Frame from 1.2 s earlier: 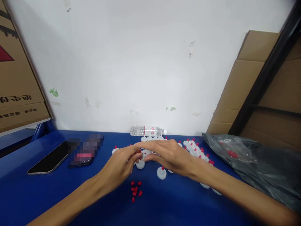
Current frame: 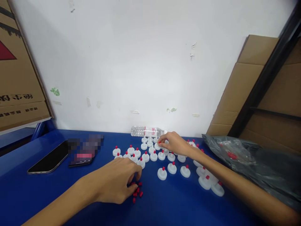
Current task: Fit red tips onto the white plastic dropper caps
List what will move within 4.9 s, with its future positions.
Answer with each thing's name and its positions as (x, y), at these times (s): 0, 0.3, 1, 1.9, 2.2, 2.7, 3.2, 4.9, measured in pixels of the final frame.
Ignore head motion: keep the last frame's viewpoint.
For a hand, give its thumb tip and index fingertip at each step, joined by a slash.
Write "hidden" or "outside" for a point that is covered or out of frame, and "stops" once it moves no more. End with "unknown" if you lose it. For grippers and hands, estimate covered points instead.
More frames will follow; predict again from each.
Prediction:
white plastic dropper cap: (156, 140) (156, 140) (156, 140) (155, 139) (150, 144) (145, 156) (150, 155) (131, 143)
small red tip: hidden hidden (119, 199) (110, 191) stops
left hand: (132, 186)/(136, 186) (130, 184)/(134, 186) (137, 172)/(138, 176) (138, 151)/(139, 153) (141, 147)/(141, 149) (143, 145)/(142, 146) (145, 149)/(145, 152) (131, 138)/(134, 140)
right hand: (159, 144)/(158, 146) (159, 144)/(158, 146) (162, 138)/(162, 143) (156, 135)/(154, 136) (149, 148)/(148, 142) (149, 160)/(142, 155) (155, 157)/(146, 152) (154, 140)/(157, 140)

